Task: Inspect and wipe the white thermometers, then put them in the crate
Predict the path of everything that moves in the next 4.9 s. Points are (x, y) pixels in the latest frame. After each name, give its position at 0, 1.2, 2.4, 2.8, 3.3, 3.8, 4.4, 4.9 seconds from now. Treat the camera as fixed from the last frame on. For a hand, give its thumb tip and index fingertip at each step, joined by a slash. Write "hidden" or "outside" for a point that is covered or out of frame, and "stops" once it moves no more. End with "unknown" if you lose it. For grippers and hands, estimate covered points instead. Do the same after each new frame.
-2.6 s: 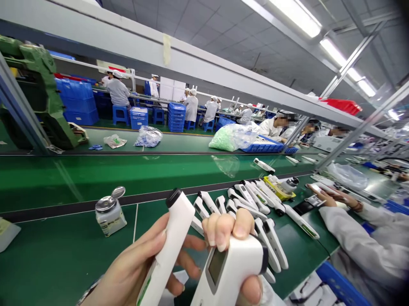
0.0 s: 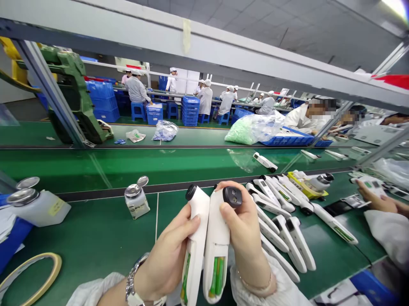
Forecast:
white thermometer: (195, 242) (166, 207) (163, 205) (160, 208) (154, 211) (144, 197) (138, 200) (137, 188)
white thermometer: (218, 242) (184, 202) (192, 199) (194, 199) (190, 195) (183, 202) (179, 202) (176, 204)
left hand: (203, 215)/(207, 200) (174, 189)/(170, 178) (167, 194)/(166, 167) (165, 188)/(154, 164) (149, 180)/(156, 168) (163, 197)/(135, 167) (131, 179)/(129, 163) (153, 184)/(136, 167)
right hand: (220, 203)/(223, 188) (183, 211)/(176, 194) (199, 199)/(191, 192) (194, 203)/(192, 186) (189, 210)/(197, 184) (183, 217)/(190, 188) (178, 219)/(185, 190) (174, 220)/(180, 191)

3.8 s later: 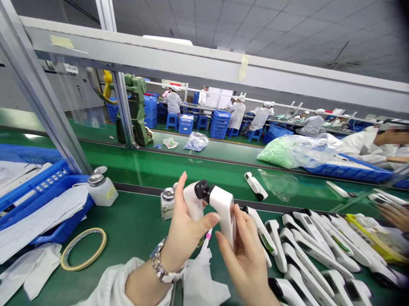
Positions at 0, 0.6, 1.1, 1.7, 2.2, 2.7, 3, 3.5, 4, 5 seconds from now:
white thermometer: (194, 204) (187, 205) (187, 194) (189, 197) (190, 195) (191, 195) (191, 211) (125, 183) (147, 186) (210, 224)
white thermometer: (226, 218) (220, 217) (216, 218) (216, 219) (216, 220) (214, 221) (214, 213) (151, 181) (171, 192) (220, 283)
white thermometer: (254, 187) (254, 187) (254, 187) (254, 187) (254, 187) (254, 187) (254, 187) (196, 170) hidden hidden
white thermometer: (259, 186) (259, 186) (259, 186) (259, 186) (259, 186) (259, 186) (259, 186) (199, 169) hidden hidden
white wiping cloth: (203, 281) (203, 281) (203, 281) (203, 281) (203, 281) (203, 281) (203, 281) (203, 281) (203, 281) (242, 287)
left hand: (215, 209)/(186, 174) (187, 185)/(180, 170) (202, 194)/(187, 175) (205, 198)/(187, 177) (205, 198)/(189, 180) (204, 198)/(189, 180) (202, 189)/(194, 180) (130, 161)/(123, 158) (158, 175)/(147, 164) (232, 232)/(219, 207)
right hand: (224, 233)/(237, 206) (218, 234)/(228, 207) (214, 234)/(221, 206) (215, 235)/(224, 208) (214, 236)/(222, 207) (213, 234)/(220, 206) (212, 229)/(217, 201) (195, 177)/(199, 172) (192, 229)/(189, 212) (254, 260)/(252, 260)

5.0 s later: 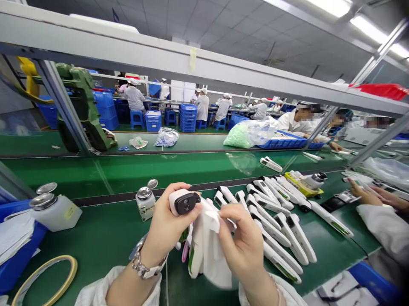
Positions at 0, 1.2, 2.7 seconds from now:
white thermometer: (183, 205) (194, 222) (220, 238)
white thermometer: (196, 247) (206, 246) (245, 242)
white wiping cloth: (213, 242) (220, 240) (210, 263)
left hand: (201, 205)/(189, 189) (213, 221)/(198, 200) (212, 203)/(213, 196)
right hand: (220, 220)/(218, 220) (218, 224)/(223, 227) (243, 241)/(234, 227)

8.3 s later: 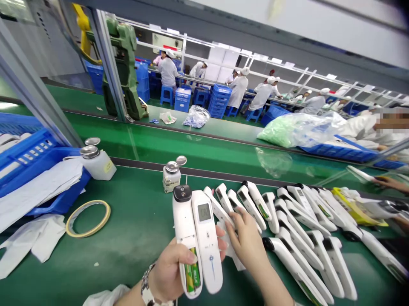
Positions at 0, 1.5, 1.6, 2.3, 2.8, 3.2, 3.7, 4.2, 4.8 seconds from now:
white thermometer: (187, 241) (220, 242) (220, 242) (217, 238) (214, 240) (218, 247) (217, 244) (211, 236) (223, 250)
white thermometer: (208, 241) (238, 249) (238, 248) (228, 240) (226, 242) (230, 249) (234, 248) (244, 241) (239, 243)
white thermometer: (219, 209) (212, 204) stops
left hand: (197, 257)/(216, 224) (213, 229)/(223, 223) (213, 229)/(223, 222) (227, 252)/(221, 225) (227, 254)/(224, 235) (229, 255)/(227, 235) (221, 240)/(220, 223) (212, 233)/(207, 210) (230, 252)/(227, 227)
right hand: (229, 223)/(228, 217) (240, 283)/(235, 258) (242, 284)/(236, 256) (226, 289)/(232, 251) (224, 290)/(230, 253) (227, 282)/(229, 248) (226, 270)/(227, 250) (242, 257)/(234, 250) (235, 269)/(236, 241)

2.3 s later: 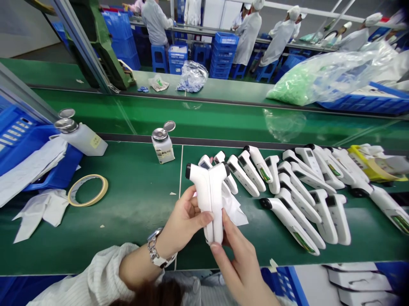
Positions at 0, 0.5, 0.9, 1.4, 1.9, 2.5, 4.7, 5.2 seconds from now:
white thermometer: (204, 200) (202, 202) (205, 208) (205, 205) (199, 198) (209, 210) hidden hidden
white thermometer: (217, 201) (215, 203) (219, 209) (224, 208) (235, 201) (230, 204) hidden hidden
white thermometer: (325, 216) (325, 216) (325, 216) (325, 216) (325, 216) (325, 216) (325, 216) (277, 207)
left hand: (213, 212)/(210, 188) (214, 214)/(214, 197) (216, 215)/(216, 197) (209, 201)/(210, 186) (199, 195)/(197, 175) (215, 212)/(216, 189) unknown
right hand: (214, 243)/(221, 210) (212, 244)/(220, 213) (215, 237)/(220, 209) (214, 227)/(217, 211) (232, 215)/(225, 210) (223, 226)/(228, 201) (353, 241)/(354, 234) (286, 240)/(290, 222)

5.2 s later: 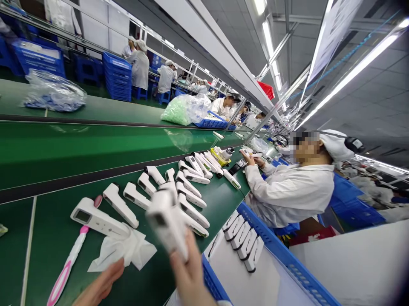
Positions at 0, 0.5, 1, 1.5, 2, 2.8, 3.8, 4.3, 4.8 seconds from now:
white wiping cloth: (125, 251) (125, 251) (125, 251) (125, 251) (125, 251) (125, 251) (125, 251) (121, 256) (94, 274)
white thermometer: (163, 225) outside outside outside outside (64, 304) (61, 299) outside (73, 305)
white thermometer: (176, 221) (90, 283) (106, 276) (106, 278) (109, 278) (114, 269) (95, 274) (92, 283) outside
right hand: (171, 255)/(177, 230) outside/(88, 283) outside/(79, 289) outside/(79, 288) outside/(91, 266) (94, 296)/(92, 267) outside/(69, 302) (100, 282)/(100, 255) (82, 266)/(71, 263)

